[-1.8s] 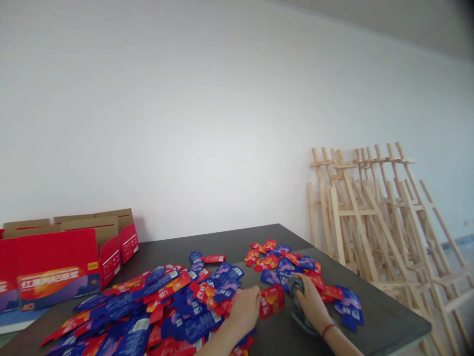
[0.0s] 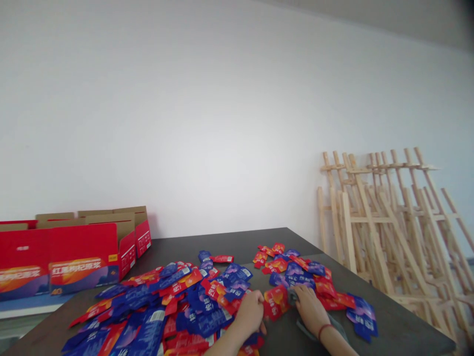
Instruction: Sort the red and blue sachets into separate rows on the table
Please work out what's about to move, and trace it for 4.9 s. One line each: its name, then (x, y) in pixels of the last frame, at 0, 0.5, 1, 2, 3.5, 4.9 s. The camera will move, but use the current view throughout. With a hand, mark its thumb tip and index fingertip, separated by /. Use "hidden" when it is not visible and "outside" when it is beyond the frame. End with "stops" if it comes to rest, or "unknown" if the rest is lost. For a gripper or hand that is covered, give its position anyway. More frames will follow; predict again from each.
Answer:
grey cloth: (311, 320) (308, 323) (323, 323) (312, 318) (285, 320) (320, 331)
red sachet: (275, 303) (276, 309) (278, 315) hidden hidden hidden
blue sachet: (281, 281) (281, 281) (281, 281) (276, 295) (266, 303) (278, 307)
left hand: (260, 308)/(267, 305) (264, 324)/(267, 330) (261, 319)/(263, 326) (219, 288)/(221, 292) (265, 305)/(267, 298) (269, 304)/(275, 311)
right hand: (300, 302)/(290, 290) (282, 323)/(266, 312) (301, 309)/(289, 301) (299, 309)/(281, 300) (283, 302)/(274, 292) (300, 313)/(289, 301)

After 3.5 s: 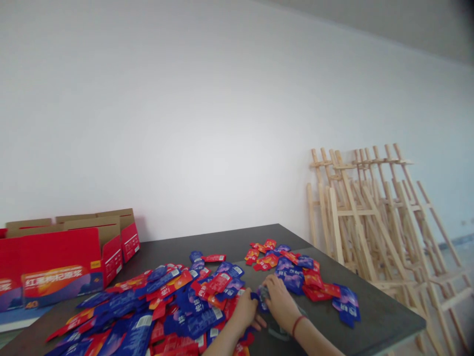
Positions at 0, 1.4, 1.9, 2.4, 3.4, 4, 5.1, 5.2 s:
grey cloth: (276, 314) (309, 322) (289, 305) (311, 320) (298, 312) (312, 311) (298, 315) (303, 315)
blue sachet: (257, 300) (269, 302) (273, 314) (274, 319) hidden hidden hidden hidden
blue sachet: hidden hidden hidden hidden (284, 279) (267, 305) (272, 314) (273, 315)
left hand: (257, 301)/(259, 295) (261, 300)/(266, 306) (257, 314)/(259, 320) (254, 323)/(255, 330) (222, 272)/(225, 275) (230, 299)/(230, 298) (270, 322)/(274, 326) (269, 324)/(274, 327)
right hand: (274, 297)/(265, 288) (290, 307)/(280, 295) (284, 290)/(277, 283) (289, 306)/(279, 300) (285, 295)/(285, 279) (289, 308)/(281, 315) (271, 310)/(262, 304) (279, 306)/(269, 300)

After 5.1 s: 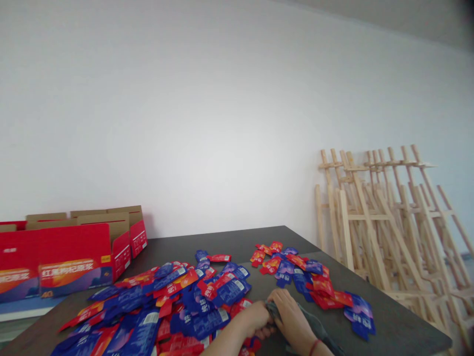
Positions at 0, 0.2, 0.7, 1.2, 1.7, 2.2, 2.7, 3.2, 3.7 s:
grey cloth: (305, 321) (311, 321) (306, 325) (324, 324) (309, 329) (303, 313) (306, 320) (289, 304) (301, 320)
blue sachet: (278, 318) (279, 319) (275, 315) (281, 311) (279, 301) (266, 302) (267, 316) hidden hidden
blue sachet: hidden hidden hidden hidden hidden (284, 273) (284, 273) (282, 273) (266, 304)
left hand: (276, 326)/(280, 330) (274, 328)/(280, 332) (275, 322)/(279, 327) (276, 325)/(278, 326) (273, 314)/(280, 323) (257, 306)/(260, 312) (259, 329)/(261, 338) (230, 279)/(235, 278) (240, 307)/(243, 302)
right hand: (278, 314)/(268, 307) (285, 310)/(275, 303) (287, 313)/(278, 305) (301, 309)/(293, 298) (282, 327)/(270, 315) (297, 292)/(290, 287) (282, 312)/(272, 303) (284, 293)/(276, 279) (290, 300)/(277, 294)

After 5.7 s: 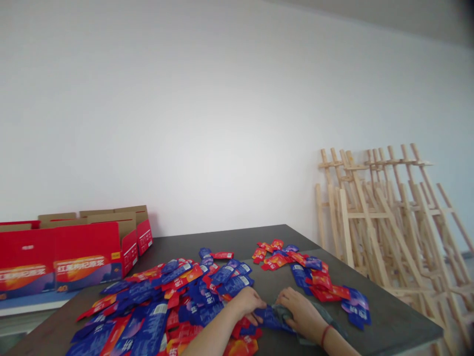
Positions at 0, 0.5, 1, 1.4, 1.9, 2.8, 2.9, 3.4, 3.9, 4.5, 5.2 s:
grey cloth: (311, 318) (302, 321) (306, 312) (282, 309) (296, 301) (290, 299) (293, 299) (283, 288) (285, 295) (268, 289) (275, 282)
blue sachet: (270, 318) (267, 304) (266, 290) (266, 291) (266, 291) hidden hidden hidden hidden hidden hidden
red sachet: (274, 262) (274, 262) (274, 262) (274, 262) (274, 262) (274, 262) (276, 260) (273, 263) (269, 294) (265, 285) (261, 276)
left hand: (265, 303)/(265, 304) (260, 299)/(264, 297) (257, 290)/(262, 288) (256, 294)/(262, 294) (250, 292)/(258, 294) (263, 270)/(264, 266) (270, 271)/(268, 263) (268, 270)/(267, 272) (264, 295)/(271, 296) unknown
right hand: (288, 318)/(275, 308) (283, 308)/(272, 296) (294, 296)/(285, 286) (270, 300)/(259, 287) (283, 291)/(273, 283) (278, 292)/(269, 284) (279, 296)/(270, 287) (281, 283)/(273, 277) (276, 287)/(268, 281) (263, 281)/(257, 273) (266, 265)/(264, 262)

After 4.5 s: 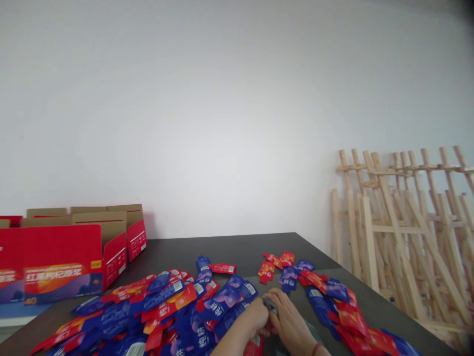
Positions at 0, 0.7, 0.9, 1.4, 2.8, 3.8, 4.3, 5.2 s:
grey cloth: (280, 322) (288, 311) (288, 310) (306, 309) (304, 325) (315, 319) (309, 333) (312, 331)
red sachet: (276, 315) (271, 302) (265, 308) (287, 316) hidden hidden hidden hidden
blue sachet: (289, 278) (289, 278) (289, 278) (289, 278) (278, 284) (270, 296) (276, 326) (281, 315)
right hand: (274, 311)/(266, 299) (276, 286)/(273, 281) (267, 289)/(262, 282) (298, 285)/(294, 280) (289, 311)/(278, 295) (319, 302)/(316, 295) (308, 313)/(305, 293) (314, 313)/(307, 302)

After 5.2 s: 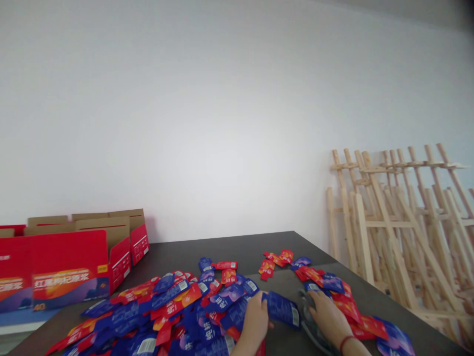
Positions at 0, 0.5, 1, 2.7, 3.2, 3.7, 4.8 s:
grey cloth: (311, 322) (304, 341) (310, 331) (298, 312) (302, 312) (300, 310) (286, 324)
red sachet: (267, 268) (267, 268) (267, 268) (275, 266) (285, 298) (287, 291) hidden
left hand: (265, 302)/(272, 296) (276, 329)/(281, 337) (274, 316)/(277, 323) (275, 276)/(272, 277) (280, 301)/(279, 301) (284, 308)/(280, 295) (272, 311)/(284, 319)
right hand: (312, 305)/(306, 296) (288, 326)/(280, 321) (306, 316)/(299, 308) (301, 315)/(291, 303) (300, 297)/(297, 288) (298, 300)/(293, 290) (283, 313)/(274, 304)

